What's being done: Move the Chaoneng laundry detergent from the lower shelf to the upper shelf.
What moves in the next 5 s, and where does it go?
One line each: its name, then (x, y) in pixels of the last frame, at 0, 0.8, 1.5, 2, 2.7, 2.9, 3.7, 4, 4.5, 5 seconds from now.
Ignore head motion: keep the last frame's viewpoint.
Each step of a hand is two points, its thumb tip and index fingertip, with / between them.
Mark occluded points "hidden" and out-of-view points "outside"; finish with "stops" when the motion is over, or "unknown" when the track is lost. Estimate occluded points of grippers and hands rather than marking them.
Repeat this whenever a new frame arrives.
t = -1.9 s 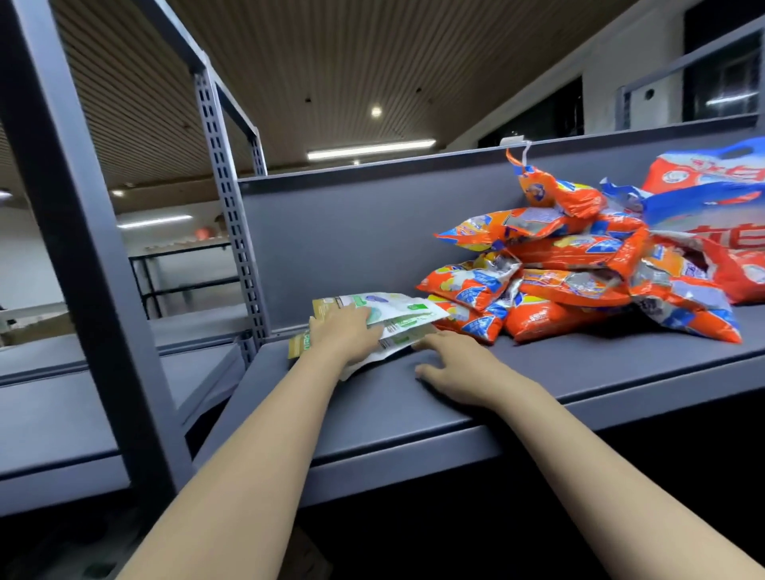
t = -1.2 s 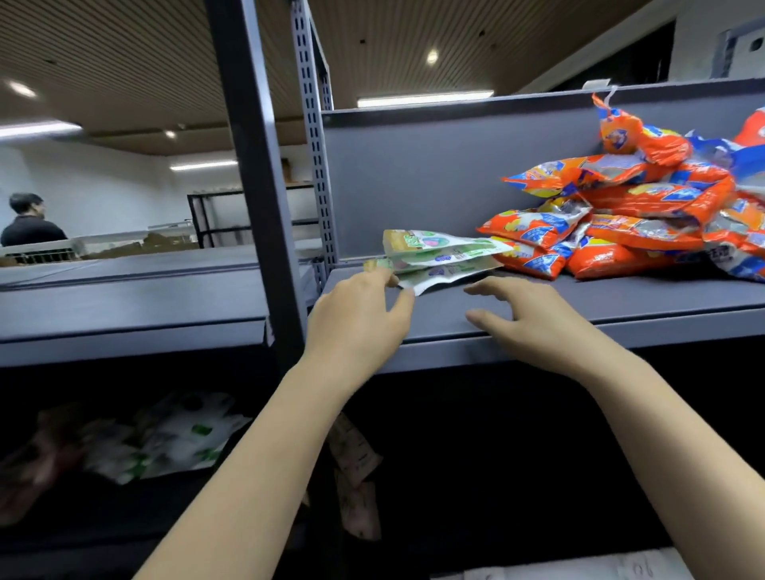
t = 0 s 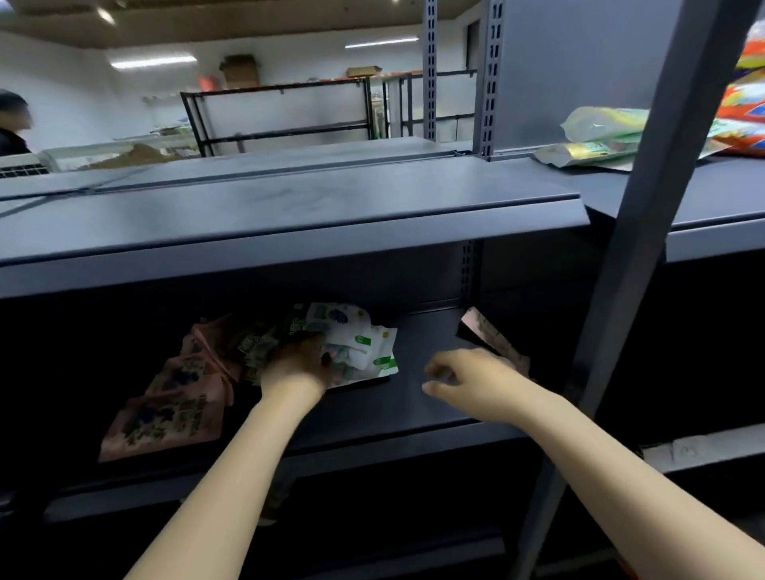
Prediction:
white Chaoneng detergent pouch: (331, 323) (329, 312) (310, 325) (386, 341) (745, 173) outside (596, 127) (609, 123) (575, 136) (599, 124)
white Chaoneng detergent pouch: (356, 347) (356, 347) (385, 313) (497, 360) outside outside outside outside (625, 125) (661, 111)
left hand: (326, 350)/(324, 339) (331, 329)/(336, 309) (281, 316)/(279, 323) (344, 329)/(343, 345) outside/(729, 155) outside (687, 99)/(633, 102) (669, 144)/(659, 139) (669, 151)/(601, 126) (672, 129)/(635, 131)
right hand: (421, 380)/(421, 373) (395, 372)/(406, 384) (422, 325)/(420, 321) (547, 300)/(544, 299) outside outside outside outside (696, 124)/(682, 89) (746, 130)/(734, 91)

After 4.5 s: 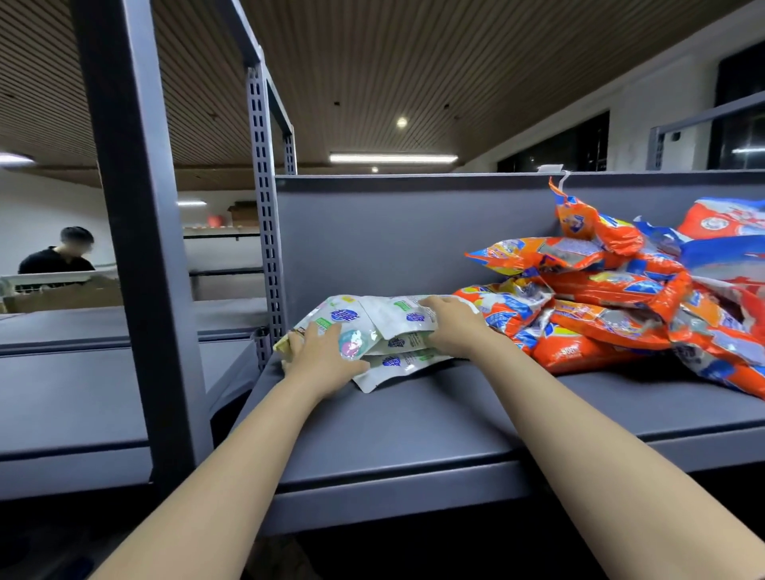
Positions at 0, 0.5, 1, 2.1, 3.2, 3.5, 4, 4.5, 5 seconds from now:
white Chaoneng detergent pouch: hidden hidden outside outside (69, 563) (93, 577) outside (126, 576) outside
left hand: (370, 365)/(341, 328) (342, 353)/(327, 346) (293, 438)/(291, 418) outside outside outside outside outside outside
right hand: (425, 332)/(420, 297) (421, 355)/(421, 314) (388, 437)/(399, 409) outside (91, 525)/(103, 509) outside outside outside/(148, 572) outside

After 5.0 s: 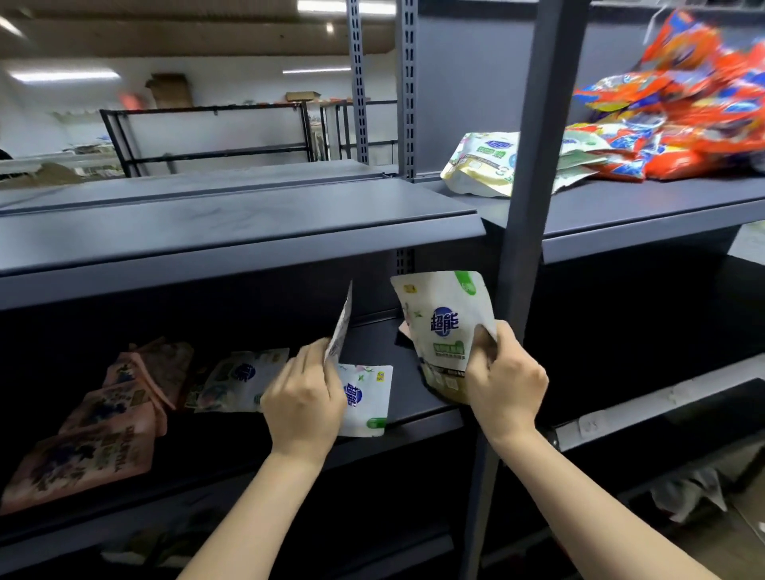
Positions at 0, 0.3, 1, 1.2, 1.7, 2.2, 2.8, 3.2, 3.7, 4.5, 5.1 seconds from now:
white Chaoneng detergent pouch: (445, 335) (569, 303) (706, 73) (641, 38) (554, 133) (565, 131) stops
white Chaoneng detergent pouch: (339, 332) (437, 300) (594, 113) (570, 122) (541, 36) (506, 129) (498, 130) stops
white Chaoneng detergent pouch: (361, 401) (361, 401) (361, 401) (361, 401) (361, 401) (361, 401) (361, 401) (361, 401) (361, 401) (332, 394) (324, 381)
white Chaoneng detergent pouch: (237, 380) (237, 380) (237, 380) (237, 380) (237, 380) (237, 380) (237, 380) (237, 380) (238, 382) (241, 383) (249, 363)
left hand: (324, 356)/(324, 351) (417, 323)/(418, 317) (648, 98)/(639, 96) (621, 104)/(616, 105) (571, 46)/(579, 33) (545, 130)/(527, 135) (581, 141)/(558, 137) (637, 175)/(615, 172) (472, 303)/(459, 291) (254, 424)/(248, 383) (247, 387)/(245, 371)
right hand: (485, 329)/(483, 341) (649, 284)/(627, 299) outside (683, 57)/(681, 37) (590, 152)/(571, 133) (594, 157)/(581, 130) (646, 156)/(634, 135) (677, 188)/(656, 167) (586, 301)/(565, 289) (366, 417)/(382, 399) (375, 393)/(378, 390)

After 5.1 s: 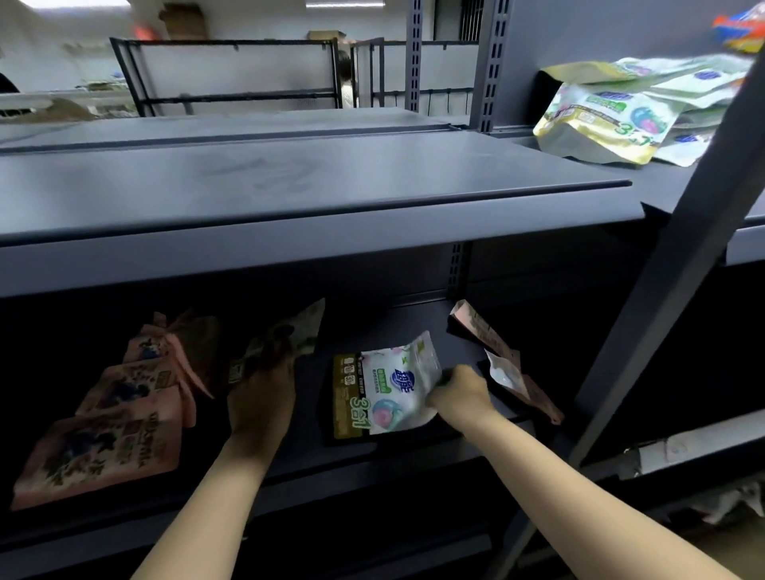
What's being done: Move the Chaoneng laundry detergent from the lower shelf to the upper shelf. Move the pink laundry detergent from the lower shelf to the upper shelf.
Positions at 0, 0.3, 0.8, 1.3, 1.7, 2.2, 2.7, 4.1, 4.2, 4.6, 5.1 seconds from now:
white Chaoneng detergent pouch: (385, 386) (400, 352) (420, 359) (620, 362) outside outside (715, 61) (733, 58) stops
white Chaoneng detergent pouch: (281, 341) (298, 329) (314, 362) (459, 362) outside outside outside (625, 58) stops
left hand: (284, 376)/(280, 356) (279, 340)/(271, 341) (302, 369)/(298, 392) (433, 380)/(420, 416) outside outside outside outside outside outside (685, 319)/(674, 319)
right hand: (435, 396)/(440, 394) (442, 320)/(439, 329) (459, 359)/(452, 380) (698, 347)/(687, 377) outside outside (732, 72)/(696, 64) outside outside outside outside

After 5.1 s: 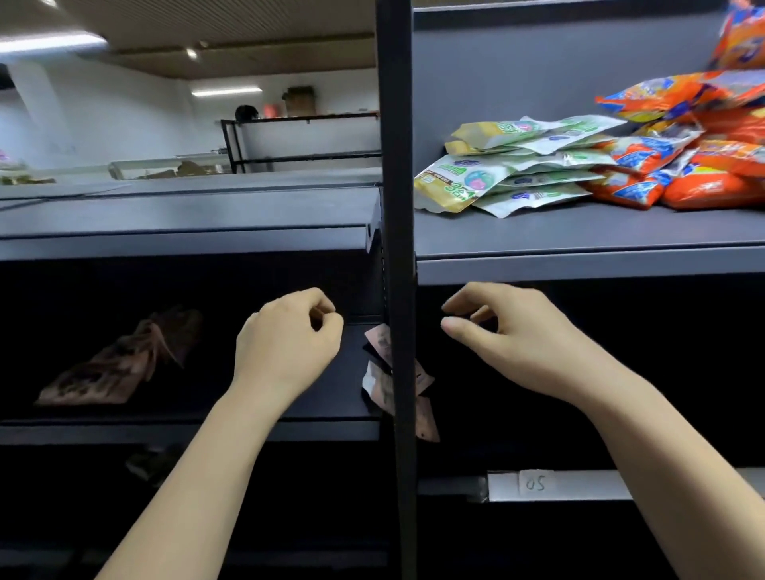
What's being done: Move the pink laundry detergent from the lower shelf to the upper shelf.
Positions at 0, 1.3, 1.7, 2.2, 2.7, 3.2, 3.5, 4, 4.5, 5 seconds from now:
pink floral detergent pouch: (382, 347) (393, 351) (405, 359) (367, 339) (307, 322) (341, 255) (417, 185) (484, 166) (479, 208) (477, 210)
pink floral detergent pouch: (388, 397) (393, 389) (392, 389) (388, 347) (342, 344) (490, 245) (641, 107) (583, 212) stops
left hand: (330, 309)/(338, 312) (355, 341)/(373, 318) (380, 349)/(395, 340) (333, 330)/(339, 331) (249, 327)/(256, 332) (238, 255)/(261, 248) (337, 188)/(357, 190) (449, 166)/(447, 152) (505, 203)/(469, 204) (502, 212)/(488, 220)
right hand: (441, 318)/(440, 310) (375, 392)/(397, 374) (384, 385)/(387, 368) (375, 359)/(378, 345) (330, 323)/(337, 312) (547, 194)/(548, 180) (742, 58)/(747, 35) (572, 214)/(559, 209) (560, 221)/(559, 204) (567, 249)/(554, 229)

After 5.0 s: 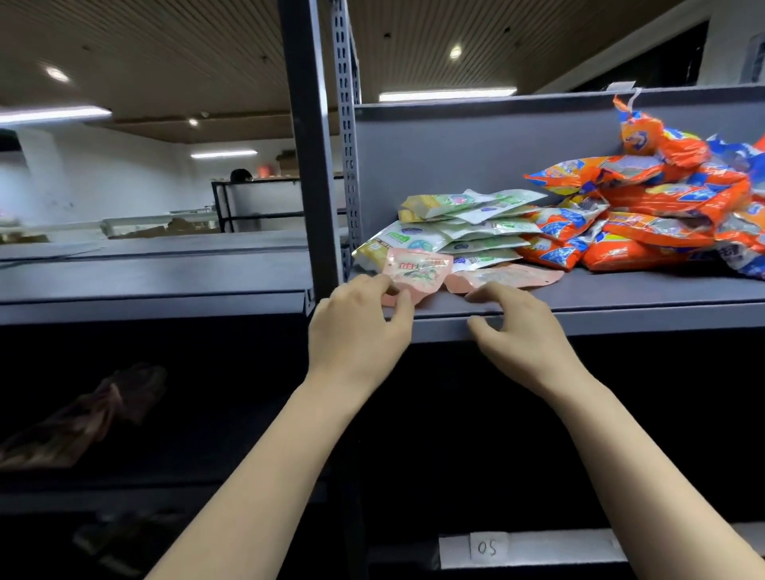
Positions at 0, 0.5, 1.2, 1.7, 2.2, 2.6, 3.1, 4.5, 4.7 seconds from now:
pink floral detergent pouch: (41, 445) (41, 445) (41, 445) (36, 444) (45, 442) (61, 416) (96, 382) (390, 216) (423, 158)
pink floral detergent pouch: (128, 393) (128, 393) (128, 393) (128, 393) (126, 401) (136, 385) (152, 393) (567, 176) (482, 278)
left hand: (402, 286)/(397, 292) (185, 412)/(189, 404) (18, 460)/(17, 443) (53, 464)/(69, 423) (50, 454)/(77, 413) (48, 434)/(57, 433) (62, 399)/(82, 391) (371, 205)/(378, 208) (413, 177)/(409, 182)
right hand: (471, 315)/(463, 296) (306, 418)/(303, 398) (111, 448)/(130, 430) (98, 435)/(119, 423) (116, 418)/(147, 411) (154, 394)/(165, 392) (177, 374)/(185, 369) (592, 139)/(589, 151) (495, 264)/(493, 266)

